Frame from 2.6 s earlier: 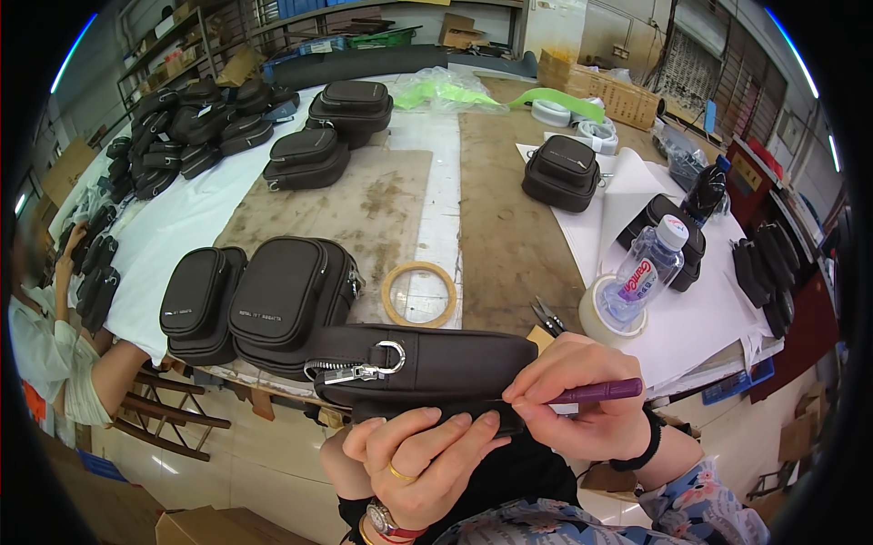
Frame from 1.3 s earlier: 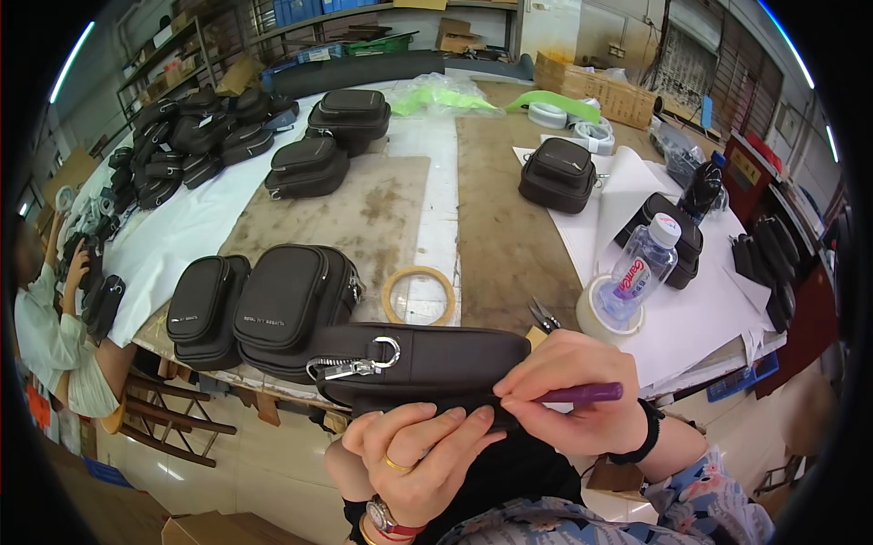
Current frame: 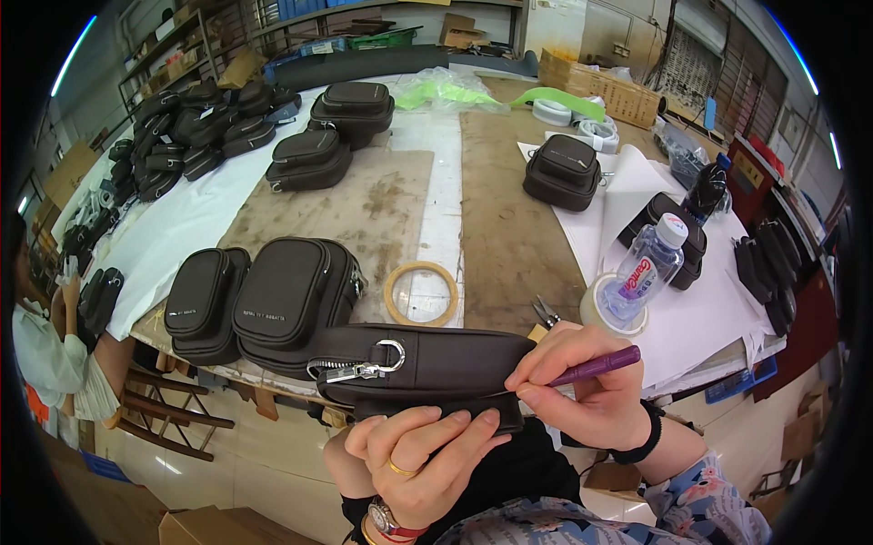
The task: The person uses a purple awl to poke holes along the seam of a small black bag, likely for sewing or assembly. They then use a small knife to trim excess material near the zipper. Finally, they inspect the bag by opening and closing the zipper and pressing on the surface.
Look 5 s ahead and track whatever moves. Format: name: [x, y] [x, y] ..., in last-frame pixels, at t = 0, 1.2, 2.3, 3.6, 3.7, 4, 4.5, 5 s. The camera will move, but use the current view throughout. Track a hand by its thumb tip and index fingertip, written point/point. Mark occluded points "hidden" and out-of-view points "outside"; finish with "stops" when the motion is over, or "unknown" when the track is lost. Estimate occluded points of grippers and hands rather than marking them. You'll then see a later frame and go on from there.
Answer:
small black zippered bag: [426, 375] [426, 370] [425, 359] [422, 359] [422, 360] [424, 359] [432, 354] [441, 359]
purple-handled awl: [576, 372] [592, 370] [584, 346] [570, 361] [570, 363] [573, 374] [639, 361] [524, 422]
left hand: [499, 440]/[492, 420] [495, 440]/[484, 413] [494, 426]/[484, 401] [493, 425]/[484, 400] [494, 426]/[484, 400] [494, 428]/[482, 405] [475, 407]/[460, 371] [439, 368]/[440, 354]
right hand: [521, 397]/[532, 384] [537, 397]/[550, 379] [536, 370]/[549, 349] [516, 385]/[527, 371] [516, 386]/[527, 372] [518, 394]/[530, 386] [578, 364]/[583, 337] [482, 407]/[495, 367]

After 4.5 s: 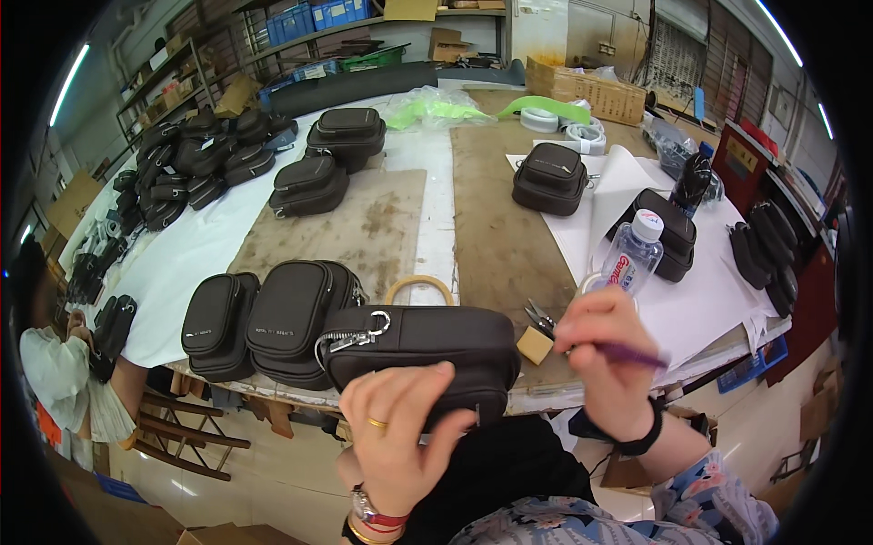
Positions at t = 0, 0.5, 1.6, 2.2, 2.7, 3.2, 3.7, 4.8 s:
small black zippered bag: [423, 358] [431, 362] [424, 378] [425, 378] [446, 381] [394, 469] [337, 496] [405, 505]
purple-handled awl: [614, 352] [512, 417] [527, 442] [525, 444] [557, 414] [523, 471] [441, 409] [457, 348]
left hand: [466, 406]/[447, 372] [430, 371]/[429, 358] [342, 404]/[317, 388] [434, 419]/[377, 399] [432, 459]/[325, 431] outside/[362, 471] outside/[318, 504] [381, 535]/[362, 508]
right hand: [555, 359]/[556, 334] [473, 406]/[481, 367] [487, 426]/[493, 393] [474, 436]/[499, 399] [493, 437]/[528, 338] [481, 506]/[459, 439] [449, 423]/[437, 405] [441, 513]/[444, 491]

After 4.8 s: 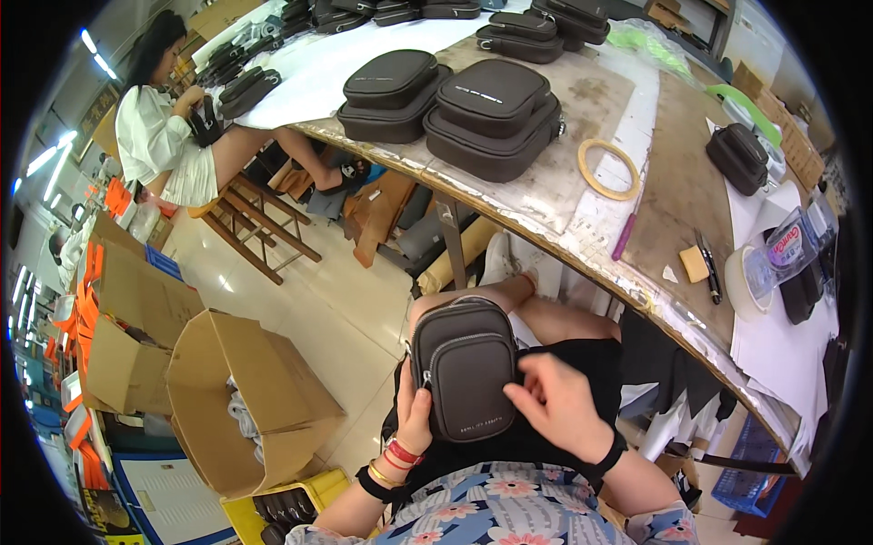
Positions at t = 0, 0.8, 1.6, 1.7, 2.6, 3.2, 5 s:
small black zippered bag: [465, 369] [492, 421] [495, 420] [495, 417] [519, 434] [516, 438] [480, 422]
left hand: [422, 387]/[418, 350] [468, 376]/[476, 370] [460, 379]/[471, 384] [465, 380]/[473, 385] [489, 393]/[498, 388] [494, 411]/[504, 403] [456, 418]/[467, 380]
right hand: [504, 394]/[521, 372] [478, 441]/[493, 426] [485, 419]/[498, 407] [490, 409]/[499, 397] [512, 397]/[502, 393] [517, 428]/[510, 418] [538, 411]/[543, 402]

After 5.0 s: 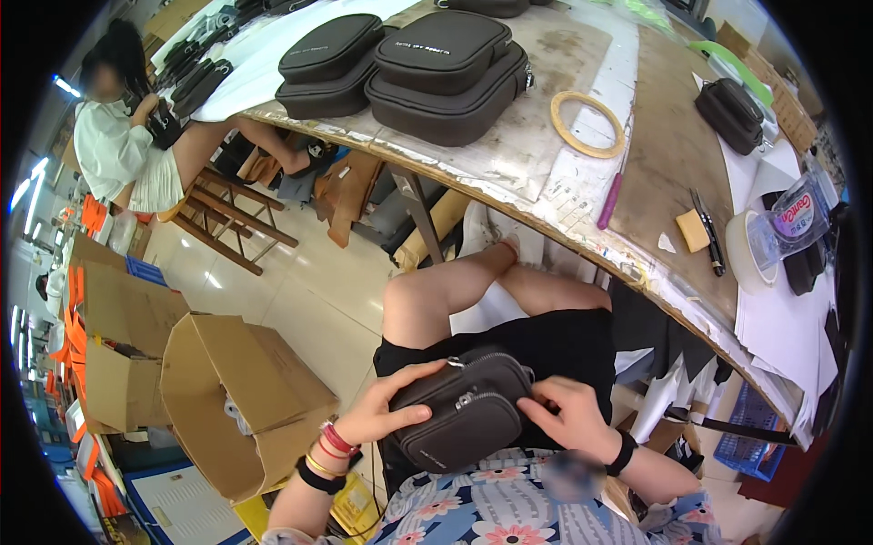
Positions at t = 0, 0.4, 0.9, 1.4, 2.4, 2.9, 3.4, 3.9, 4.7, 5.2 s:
small black zippered bag: [461, 411] [473, 433] [474, 435] [498, 381] [489, 448] [485, 440] [486, 393] [494, 411] [493, 420] [473, 387]
left hand: [433, 412]/[443, 367] [456, 415]/[467, 394] [450, 397]/[454, 397] [427, 412]/[420, 382] [486, 424]/[480, 414] [472, 416]/[464, 409] [434, 384]/[439, 377] [478, 420]/[441, 405] [454, 366]/[475, 362] [388, 368]/[413, 347]
right hand: [523, 395]/[528, 385] [492, 411]/[484, 381] [491, 393]/[487, 382] [532, 382]/[512, 352] [504, 413]/[505, 405] [503, 446]/[537, 425] [524, 396]/[522, 335] [534, 382]/[512, 347] [522, 377]/[527, 369] [529, 399]/[523, 361]

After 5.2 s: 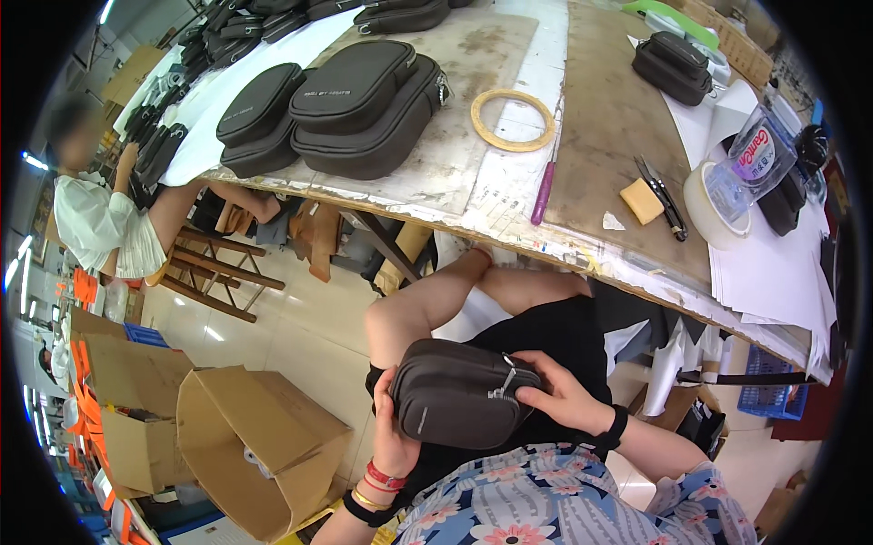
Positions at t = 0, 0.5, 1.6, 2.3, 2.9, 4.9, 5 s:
small black zippered bag: [461, 395] [462, 393] [469, 414] [443, 387] [470, 433] [461, 422] [461, 422]
left hand: [377, 390]/[399, 365] [400, 395]/[402, 352] [445, 407]/[432, 363] [384, 379]/[386, 361] [478, 423]/[457, 376] [432, 405]/[425, 380] [432, 407]/[424, 381]
right hand: [517, 399]/[507, 362] [551, 378]/[541, 357] [496, 385]/[504, 362] [498, 385]/[493, 345] [487, 418]/[495, 368] [465, 396]/[485, 364] [463, 394]/[486, 366]

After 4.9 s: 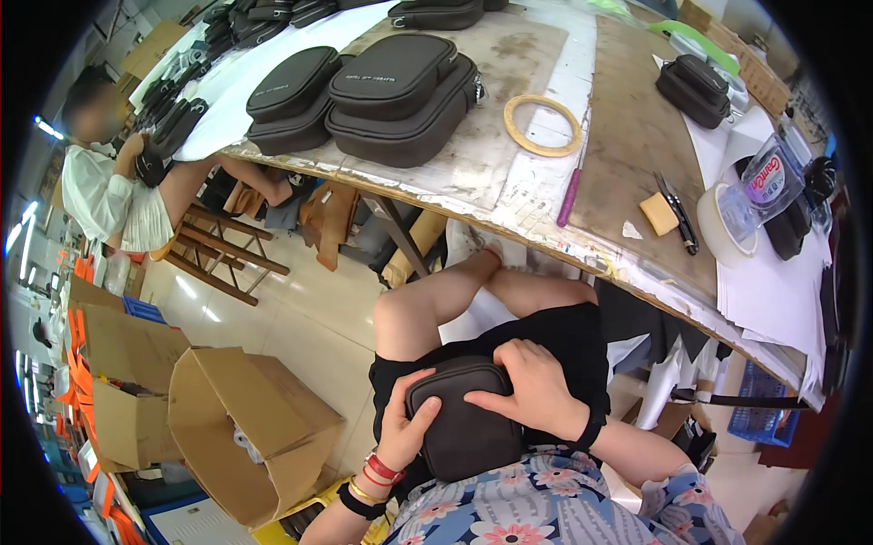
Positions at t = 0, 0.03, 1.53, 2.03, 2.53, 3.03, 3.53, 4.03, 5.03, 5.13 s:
small black zippered bag: [465, 417] [465, 417] [471, 418] [470, 418] [471, 410] [468, 413] [458, 368] [452, 366] [484, 411] [484, 410]
left hand: [437, 399]/[431, 373] [437, 400]/[431, 374] [453, 398]/[415, 394] [443, 391]/[413, 391] [455, 420]/[434, 352] [428, 413]/[420, 357] [391, 355]/[442, 346] [374, 361]/[434, 341] [449, 396]/[464, 384] [449, 393]/[463, 383]
right hand: [472, 391]/[493, 361] [470, 389]/[494, 364] [481, 403]/[474, 359] [480, 404]/[468, 363] [479, 404]/[474, 348] [484, 407]/[483, 354] [528, 387]/[518, 363] [510, 371]/[500, 342] [486, 420]/[488, 397] [484, 410]/[488, 395]

